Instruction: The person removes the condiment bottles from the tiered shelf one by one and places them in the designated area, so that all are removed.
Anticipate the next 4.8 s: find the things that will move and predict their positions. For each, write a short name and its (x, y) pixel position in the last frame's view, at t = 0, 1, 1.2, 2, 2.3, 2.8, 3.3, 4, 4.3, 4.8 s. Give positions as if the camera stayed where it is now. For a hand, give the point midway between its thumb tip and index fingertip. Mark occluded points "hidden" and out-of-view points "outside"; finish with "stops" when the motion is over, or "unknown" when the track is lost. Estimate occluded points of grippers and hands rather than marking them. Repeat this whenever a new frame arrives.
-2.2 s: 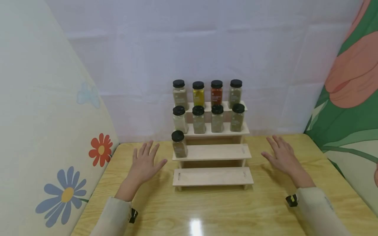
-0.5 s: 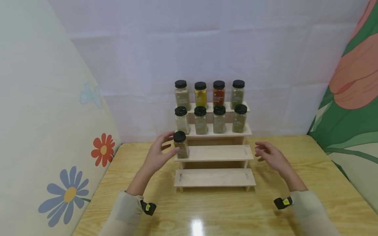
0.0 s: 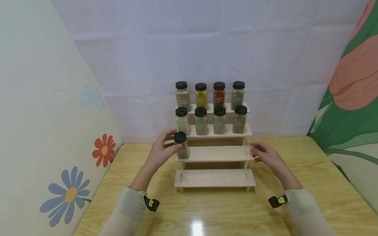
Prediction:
brown spice jar with black lid: (182, 146) (181, 145) (181, 145) (161, 143) (161, 146) (162, 149) (166, 152) (167, 155) stops
left hand: (167, 137) (171, 138) (171, 138) (150, 136) (150, 139) (152, 142) (156, 146) (157, 147) (156, 148) (154, 134)

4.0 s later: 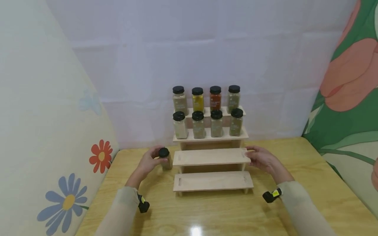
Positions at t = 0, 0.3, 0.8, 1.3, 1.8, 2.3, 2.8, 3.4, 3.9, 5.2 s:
cream spice jar with black lid: (180, 125) (180, 125) (180, 125) (180, 125) (180, 125) (180, 125) (179, 124) (164, 127) (151, 134) (147, 152)
left hand: (155, 152) (154, 152) (152, 138) (160, 117) (168, 116) (171, 118) (170, 116) (155, 120) (142, 127) (138, 146)

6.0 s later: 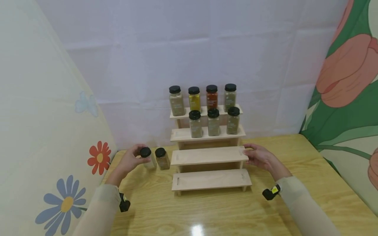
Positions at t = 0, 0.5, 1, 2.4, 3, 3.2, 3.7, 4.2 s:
left hand: (139, 152) (139, 154) (140, 153) (163, 124) (173, 119) (176, 118) (179, 117) (182, 117)

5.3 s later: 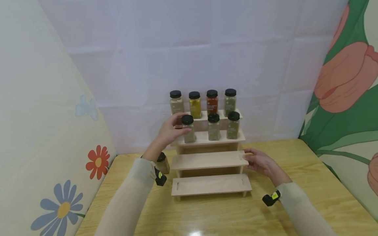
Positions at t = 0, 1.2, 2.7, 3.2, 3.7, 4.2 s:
gray-green spice jar with black lid: (188, 128) (143, 136) (128, 159) (131, 164) (133, 166) (133, 167)
left hand: (177, 121) (133, 129) (118, 152) (121, 157) (123, 159) (122, 160)

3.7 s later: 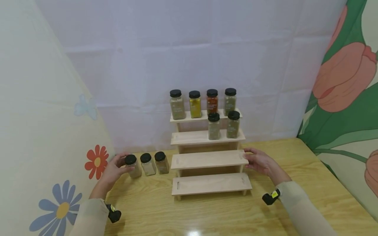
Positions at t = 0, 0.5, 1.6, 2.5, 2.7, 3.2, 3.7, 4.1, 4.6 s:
left hand: (123, 159) (122, 160) (134, 142) (167, 133) (173, 132) (183, 128) (189, 125) (194, 122) (197, 120)

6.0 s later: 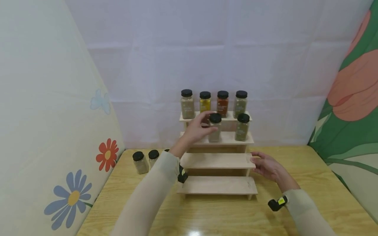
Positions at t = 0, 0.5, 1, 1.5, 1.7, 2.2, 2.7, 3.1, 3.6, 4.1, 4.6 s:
gray-green spice jar with black lid: (215, 128) (191, 129) (170, 137) (154, 142) (148, 146) (139, 153) (139, 162) (138, 167) (139, 171) (138, 172) (136, 174)
left hand: (204, 120) (180, 123) (158, 129) (144, 135) (138, 139) (128, 147) (127, 155) (127, 160) (127, 165) (126, 166) (124, 167)

